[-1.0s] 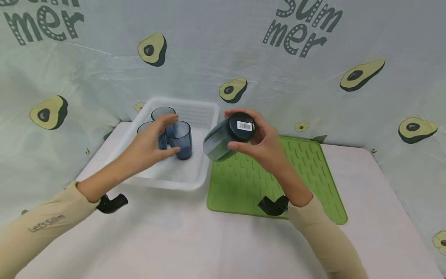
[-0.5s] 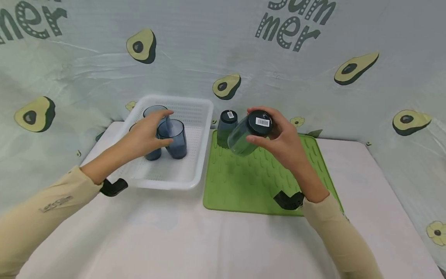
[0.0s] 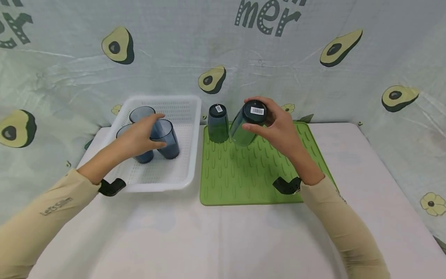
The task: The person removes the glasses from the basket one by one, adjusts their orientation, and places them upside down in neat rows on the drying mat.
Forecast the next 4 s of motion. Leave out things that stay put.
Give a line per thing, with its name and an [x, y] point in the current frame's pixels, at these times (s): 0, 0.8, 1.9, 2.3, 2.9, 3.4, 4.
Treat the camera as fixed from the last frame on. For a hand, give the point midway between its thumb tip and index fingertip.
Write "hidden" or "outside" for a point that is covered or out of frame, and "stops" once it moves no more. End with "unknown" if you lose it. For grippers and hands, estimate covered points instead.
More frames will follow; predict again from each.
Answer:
blue translucent glass: [165, 139] [175, 143] [176, 141] [180, 139] stops
left hand: [163, 131] [172, 134] [171, 131] [177, 127] stops

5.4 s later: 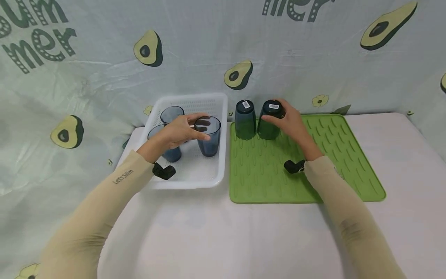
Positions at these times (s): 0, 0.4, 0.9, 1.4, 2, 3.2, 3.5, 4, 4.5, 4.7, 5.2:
blue translucent glass: [270, 119] [270, 115] [265, 116] [267, 118] [266, 120] [272, 119] [274, 120] [275, 120] [274, 118] [280, 112] [280, 112]
blue translucent glass: [208, 136] [209, 136] [208, 137] [205, 134] [201, 132] [219, 135] [229, 137] [233, 136] [233, 135] stops
left hand: [206, 127] [208, 127] [207, 128] [205, 125] [200, 125] [219, 130] [227, 132] [231, 132] [230, 131] [229, 130] [230, 124]
right hand: [263, 109] [264, 108] [262, 108] [262, 108] [262, 108] [263, 108] [263, 109] [264, 109] [262, 108] [263, 107] [258, 120]

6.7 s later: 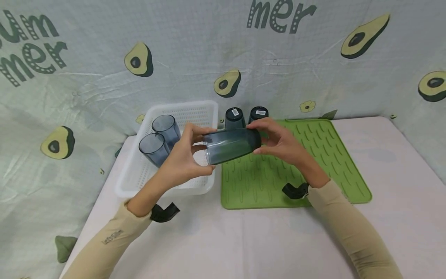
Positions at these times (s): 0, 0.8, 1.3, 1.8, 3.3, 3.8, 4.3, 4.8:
blue translucent glass: [231, 146] [229, 147] [235, 147] [237, 148] [256, 149] [270, 146] [279, 143] [287, 142]
left hand: [208, 151] [213, 149] [223, 157] [224, 156] [197, 145] [174, 146] [157, 146] [148, 142]
right hand: [248, 140] [248, 135] [249, 137] [238, 137] [249, 145] [263, 141] [272, 137] [281, 135]

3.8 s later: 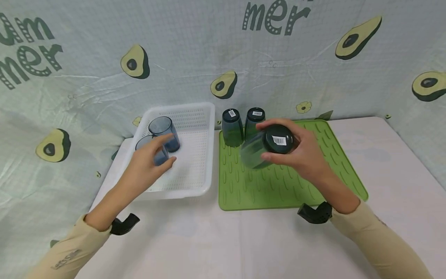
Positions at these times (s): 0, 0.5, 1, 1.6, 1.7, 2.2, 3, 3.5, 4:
blue translucent glass: [266, 146] [274, 144] [283, 142] [282, 142] [283, 142] [284, 143] [287, 141] [282, 143] [282, 144]
left hand: [171, 148] [153, 148] [144, 144] [141, 148] [142, 147] [140, 147] [144, 139] [147, 141] [154, 146]
right hand: [259, 142] [268, 138] [277, 135] [277, 136] [277, 136] [277, 137] [279, 135] [274, 138] [275, 138]

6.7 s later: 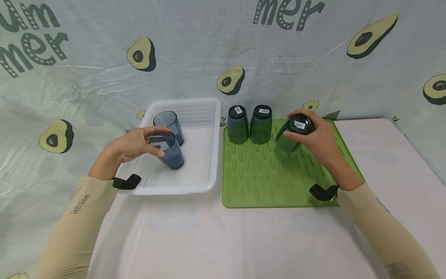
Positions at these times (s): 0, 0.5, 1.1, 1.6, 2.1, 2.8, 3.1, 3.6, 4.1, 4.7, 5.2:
blue translucent glass: [293, 133] [292, 128] [290, 125] [290, 125] [290, 126] [288, 125] [287, 125] stops
right hand: [285, 123] [283, 118] [281, 114] [280, 115] [279, 115] [278, 114] [276, 113] [277, 112] [276, 109] [275, 111] [273, 112]

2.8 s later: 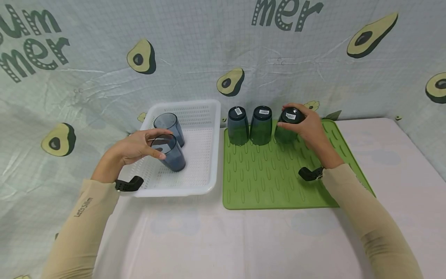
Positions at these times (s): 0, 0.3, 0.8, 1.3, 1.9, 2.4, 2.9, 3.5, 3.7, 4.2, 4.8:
blue translucent glass: [169, 153] [169, 153] [169, 153] [169, 153] [169, 153] [168, 153] [169, 153] [169, 147] [167, 145] [169, 143] [173, 144]
left hand: [166, 147] [166, 147] [166, 147] [166, 146] [166, 146] [166, 146] [168, 147] [168, 138] [168, 137] [170, 135] [174, 138]

